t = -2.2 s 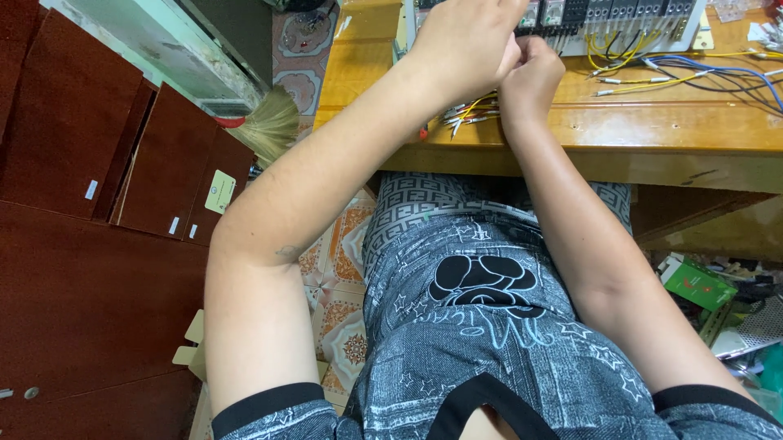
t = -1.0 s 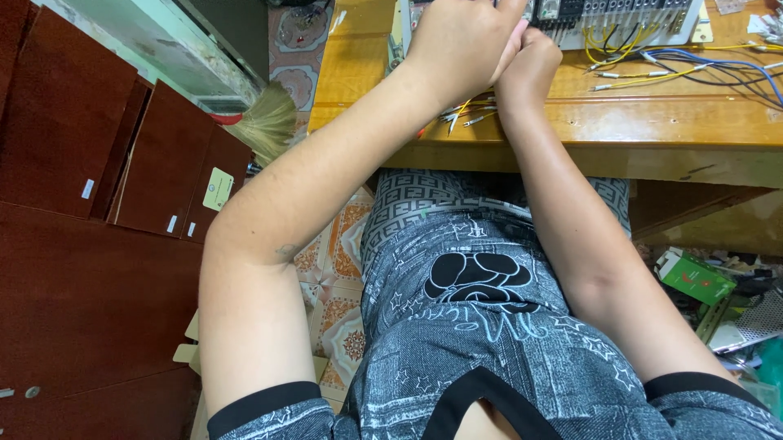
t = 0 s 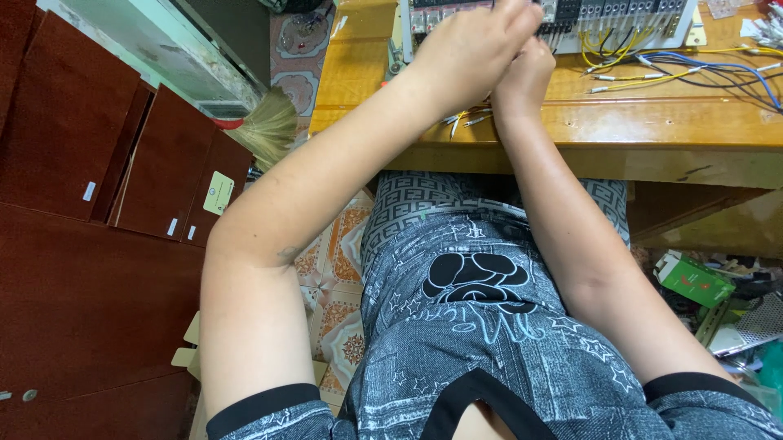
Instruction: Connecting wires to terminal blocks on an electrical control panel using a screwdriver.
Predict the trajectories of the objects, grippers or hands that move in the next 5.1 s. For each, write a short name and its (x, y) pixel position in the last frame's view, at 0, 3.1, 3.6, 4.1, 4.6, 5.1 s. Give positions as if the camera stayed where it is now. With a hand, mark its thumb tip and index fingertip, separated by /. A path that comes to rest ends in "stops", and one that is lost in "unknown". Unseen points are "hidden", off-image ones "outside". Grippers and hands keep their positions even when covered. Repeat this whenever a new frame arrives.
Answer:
left hand: (505, 43)/(529, 16) (522, 58)/(556, 32) (499, 33)/(523, 23) unknown
right hand: (516, 49)/(516, 65) (513, 51)/(519, 63) (509, 40)/(515, 62) (511, 52)/(502, 58) (506, 46)/(505, 59) (500, 46)/(502, 58)

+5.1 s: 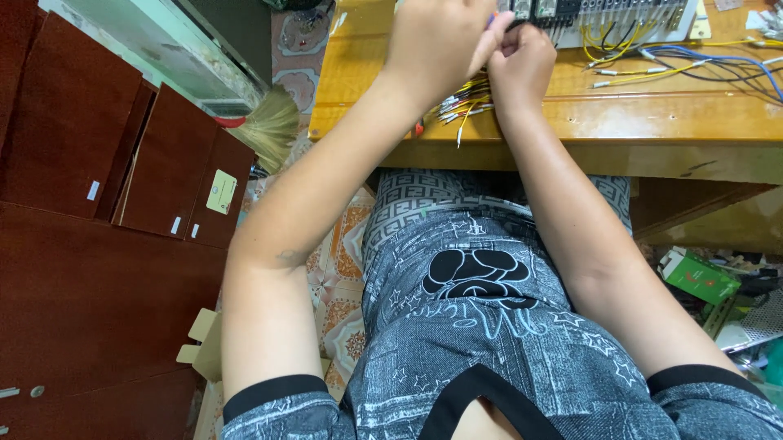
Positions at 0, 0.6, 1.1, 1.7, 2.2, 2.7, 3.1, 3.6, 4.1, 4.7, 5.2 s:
orange and blue screwdriver: (493, 21) (366, 48) (358, 60) (369, 67) (464, 41) (477, 37) (491, 37) (502, 18) hidden hidden hidden
left hand: (506, 17)/(480, 14) (333, 64)/(343, 62) (326, 77)/(337, 76) (342, 85)/(350, 79) (458, 55)/(451, 42) (480, 45)/(469, 35) (509, 45)/(477, 30) (508, 56)/(531, 5) (510, 33)/outside (521, 23)/outside (520, 26)/(515, 13)
right hand: (499, 38)/(502, 51) (502, 46)/(501, 52) (503, 45)/(502, 53) (506, 46)/(505, 45) (506, 45)/(504, 44) (506, 45)/(503, 44) (513, 48)/(505, 47) (522, 38)/(526, 55) (519, 37)/(522, 54) (513, 33)/(515, 46) (509, 33)/(511, 43)

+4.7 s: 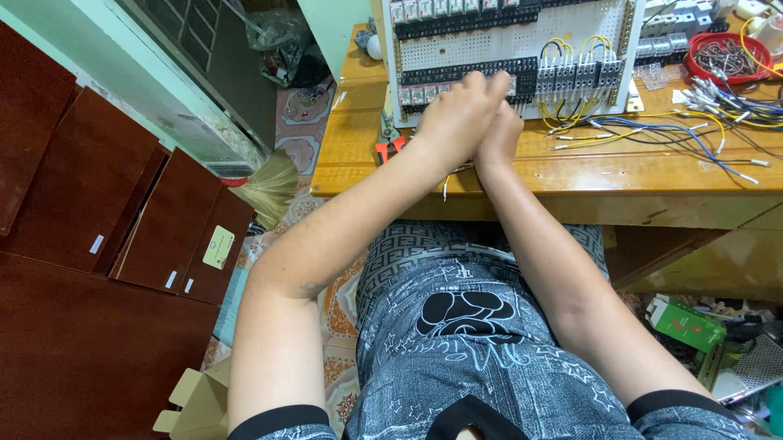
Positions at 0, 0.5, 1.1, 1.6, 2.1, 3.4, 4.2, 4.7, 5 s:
orange and blue screwdriver: hidden hidden hidden hidden hidden (335, 110) (340, 110) (348, 115) (398, 143)
left hand: (491, 103)/(495, 83) (491, 105)/(485, 95) (486, 104)/(500, 91) (483, 107)/(495, 91) (487, 108)/(496, 95) (325, 121)/(326, 118) (331, 122)/(333, 119) (342, 135)/(340, 130) (393, 164)/(392, 156)
right hand: (486, 109)/(488, 120) (483, 110)/(485, 117) (476, 110)/(478, 114) (474, 112)/(475, 113) (465, 115)/(466, 113) (454, 136)/(455, 132) (459, 124)/(462, 128) (450, 131)/(455, 129) (457, 135)/(461, 128)

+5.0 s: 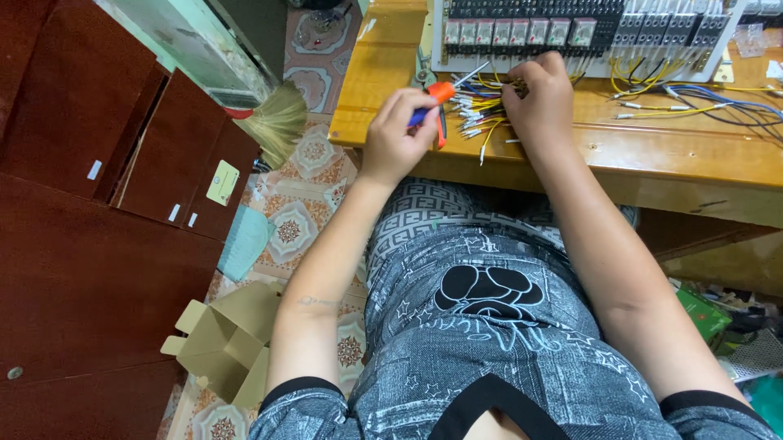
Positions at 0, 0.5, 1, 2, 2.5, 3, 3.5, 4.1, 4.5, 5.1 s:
orange and blue screwdriver: (442, 92) (472, 68) hidden hidden (494, 61) (499, 60) (504, 60) hidden hidden hidden
left hand: (433, 117)/(433, 107) (463, 84)/(462, 78) (467, 77)/(471, 70) (497, 79)/(505, 48) (502, 71)/(497, 41) (500, 61)/(479, 59) (504, 57)/(485, 52) (500, 78)/(516, 64) (515, 59)/(506, 36) (518, 73)/(529, 44)
right hand: (505, 88)/(511, 79) (503, 77)/(518, 76) (593, 35)/(570, 61) (538, 47)/(539, 81) (561, 38)/(555, 74) (515, 87)/(506, 89) (518, 81)/(515, 79) (509, 74)/(519, 83) (515, 77)/(517, 81) (507, 75)/(517, 83)

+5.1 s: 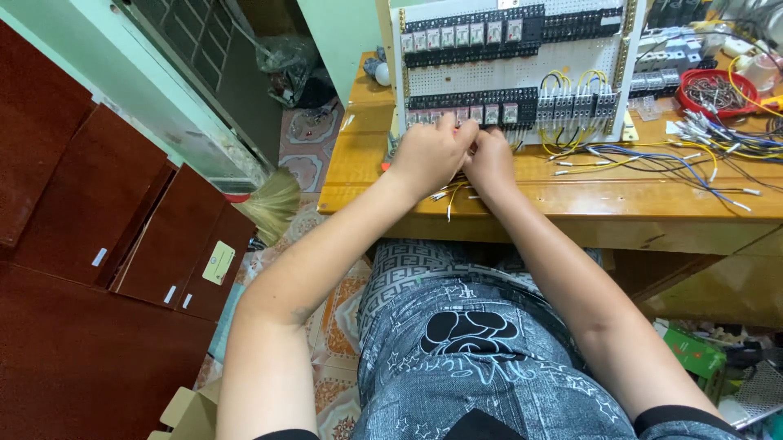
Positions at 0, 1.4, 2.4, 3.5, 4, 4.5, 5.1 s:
orange and blue screwdriver: hidden hidden (371, 145) (389, 163) (427, 152) (461, 134) hidden
left hand: (465, 145)/(469, 124) (468, 140)/(471, 94) (341, 154)/(353, 153) (361, 178)/(369, 173) (420, 167)/(418, 158) (456, 150)/(469, 138) (472, 142)/(463, 116)

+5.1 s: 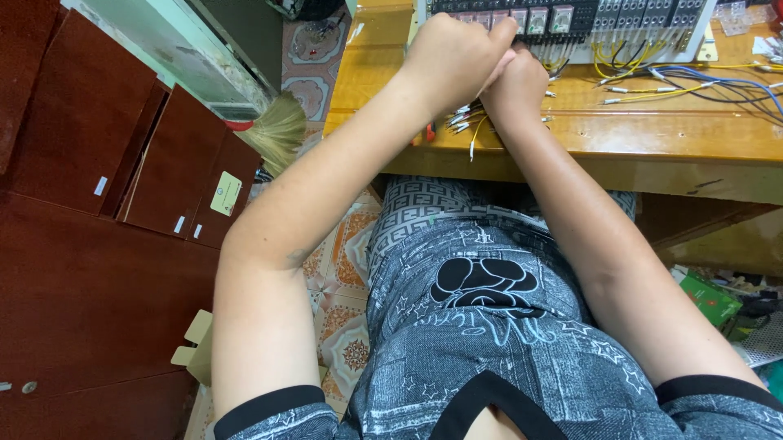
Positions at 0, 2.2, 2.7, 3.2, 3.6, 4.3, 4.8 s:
orange and blue screwdriver: hidden hidden hidden hidden (492, 42) (449, 49) (463, 47)

